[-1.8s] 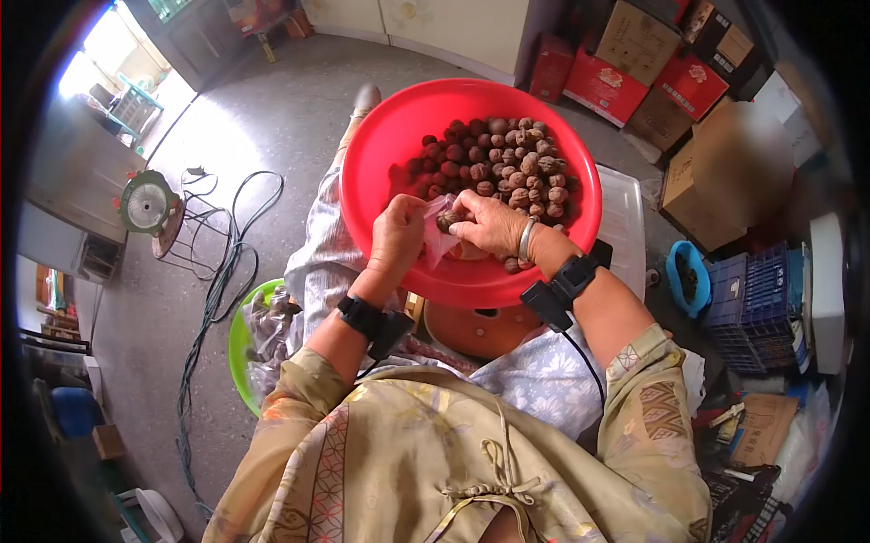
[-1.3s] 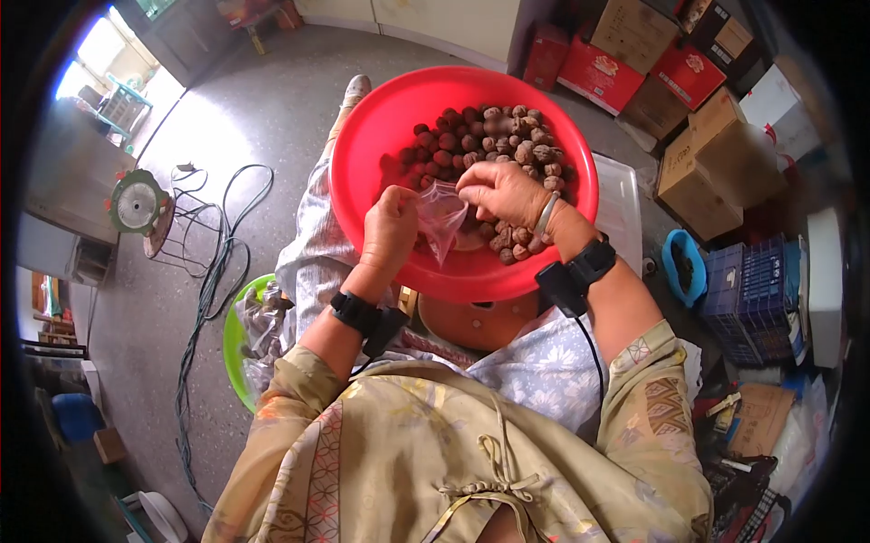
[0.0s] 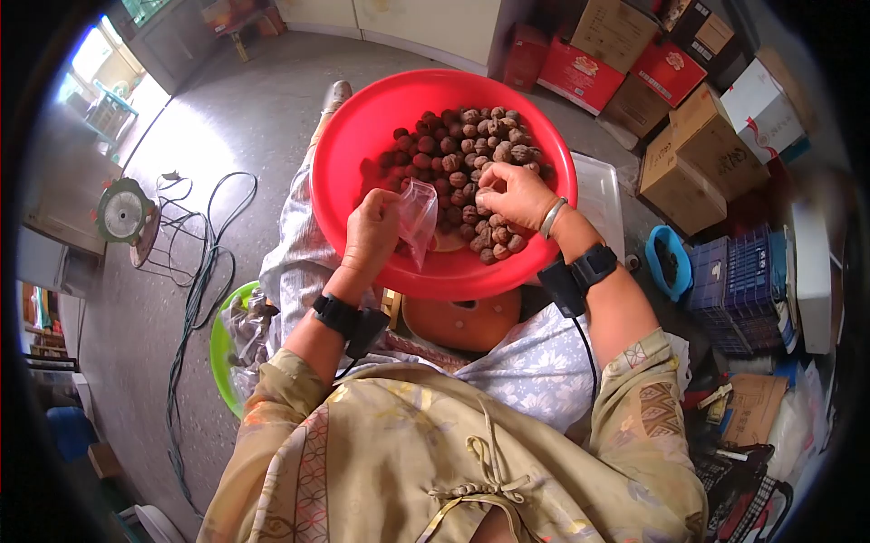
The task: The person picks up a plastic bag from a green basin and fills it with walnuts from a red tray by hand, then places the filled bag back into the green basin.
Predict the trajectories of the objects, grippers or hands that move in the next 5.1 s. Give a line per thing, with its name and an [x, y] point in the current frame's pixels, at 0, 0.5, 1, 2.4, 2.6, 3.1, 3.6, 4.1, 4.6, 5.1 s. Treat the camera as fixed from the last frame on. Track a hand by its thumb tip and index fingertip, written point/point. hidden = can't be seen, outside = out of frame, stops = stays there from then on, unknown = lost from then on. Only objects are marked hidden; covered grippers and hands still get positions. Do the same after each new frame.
small clear plastic bag: [417, 219] [417, 226] [408, 218] [400, 226] [400, 215] [399, 215] [403, 218] [403, 229] [392, 214] [394, 214]
brown walnut: [485, 197] [424, 196] hidden hidden hidden hidden hidden hidden hidden hidden
left hand: [391, 204]/[395, 199] [396, 200]/[398, 198] [389, 201]/[392, 198] [385, 194]/[391, 194] [381, 192]/[388, 192] [382, 195]/[386, 194] [387, 200]/[390, 198] [392, 200]/[402, 199] [372, 191]/[384, 188] [380, 195]/[386, 191]
right hand: [480, 201]/[483, 191] [424, 200]/[419, 186] [499, 202]/[491, 197] [416, 209]/[406, 189] [421, 189]/[420, 181] [482, 234]/[492, 222] [482, 216]/[482, 205] [419, 207]/[416, 193] [472, 214]/[468, 208] [478, 248]/[469, 225]

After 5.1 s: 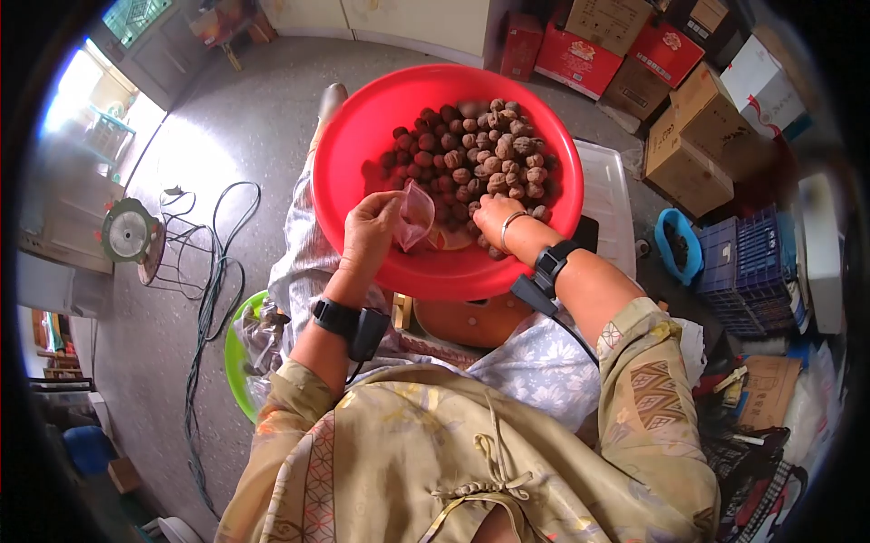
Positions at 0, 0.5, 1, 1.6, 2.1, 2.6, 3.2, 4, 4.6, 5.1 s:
brown walnut: hidden hidden [476, 210] [446, 195] [410, 192] hidden hidden hidden hidden hidden
left hand: [397, 199]/[403, 194] [397, 197]/[403, 196] [395, 194]/[402, 194] [398, 195]/[404, 193] [389, 193]/[397, 189] [378, 192]/[387, 189] [384, 192]/[392, 188] stops
right hand: [498, 245]/[487, 223] [490, 238]/[487, 223] [471, 224]/[480, 209] [447, 202]/[457, 195] [417, 200]/[415, 181] [444, 229]/[437, 221] [461, 269]/[456, 264] [415, 191]/[416, 174] [464, 233]/[456, 227] [452, 245]/[441, 233]

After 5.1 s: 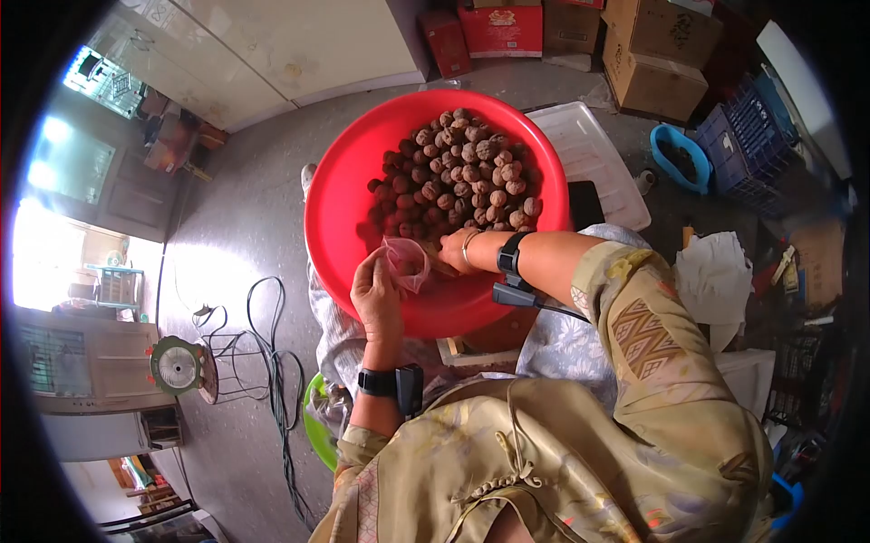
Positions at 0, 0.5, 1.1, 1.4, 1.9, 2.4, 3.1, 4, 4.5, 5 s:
right hand: [465, 267]/[451, 260] [477, 277]/[462, 276] [465, 274]/[457, 270] [422, 236]/[419, 222] [439, 238]/[435, 228] [485, 265]/[471, 262] [486, 282]/[483, 270] [417, 240]/[414, 225] [400, 240]/[407, 236] [411, 241]/[412, 231]

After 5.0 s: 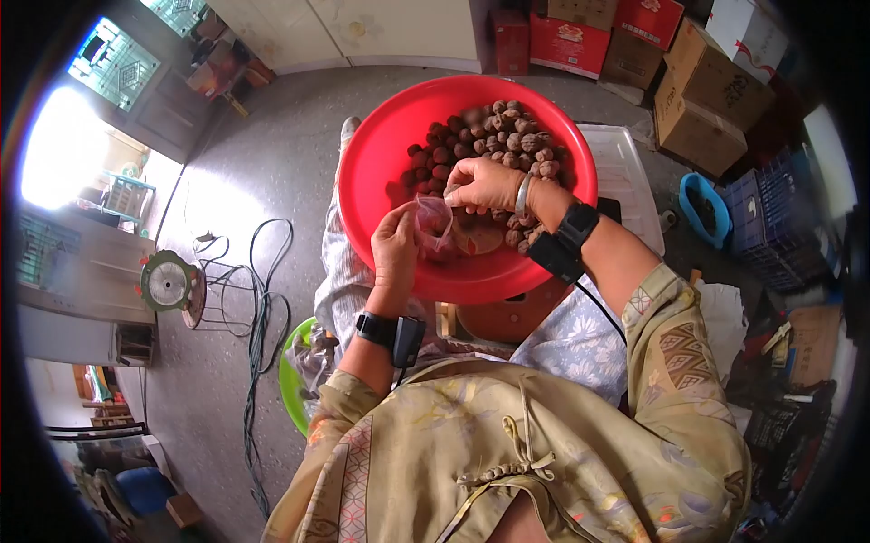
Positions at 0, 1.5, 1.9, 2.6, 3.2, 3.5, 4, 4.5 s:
brown walnut: hidden hidden hidden hidden hidden [462, 193] [442, 198] hidden
right hand: [447, 201]/[449, 194] [535, 237]/[524, 229] [533, 248]/[522, 226] [531, 246]/[526, 231] [442, 207]/[443, 197] [454, 202]/[451, 194] [436, 206]/[441, 198] [488, 220]/[484, 211]

